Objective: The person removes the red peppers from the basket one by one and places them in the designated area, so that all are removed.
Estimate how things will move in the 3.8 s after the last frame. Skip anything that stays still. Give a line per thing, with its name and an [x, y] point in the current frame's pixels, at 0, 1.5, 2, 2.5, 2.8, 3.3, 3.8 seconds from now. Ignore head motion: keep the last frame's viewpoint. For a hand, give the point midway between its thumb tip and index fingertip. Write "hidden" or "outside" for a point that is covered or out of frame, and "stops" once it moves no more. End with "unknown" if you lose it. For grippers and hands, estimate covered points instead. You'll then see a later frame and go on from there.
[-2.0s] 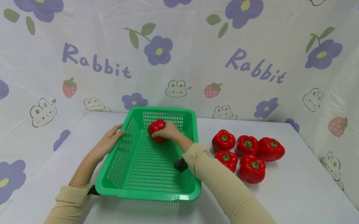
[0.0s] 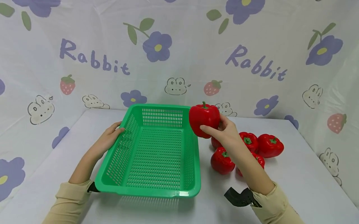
red bell pepper: [204, 120] [286, 158] [291, 167] [285, 169] [282, 169] [282, 169] hidden
right hand: [207, 118] [280, 151] [283, 159] [280, 160] [278, 160] [276, 164] unknown

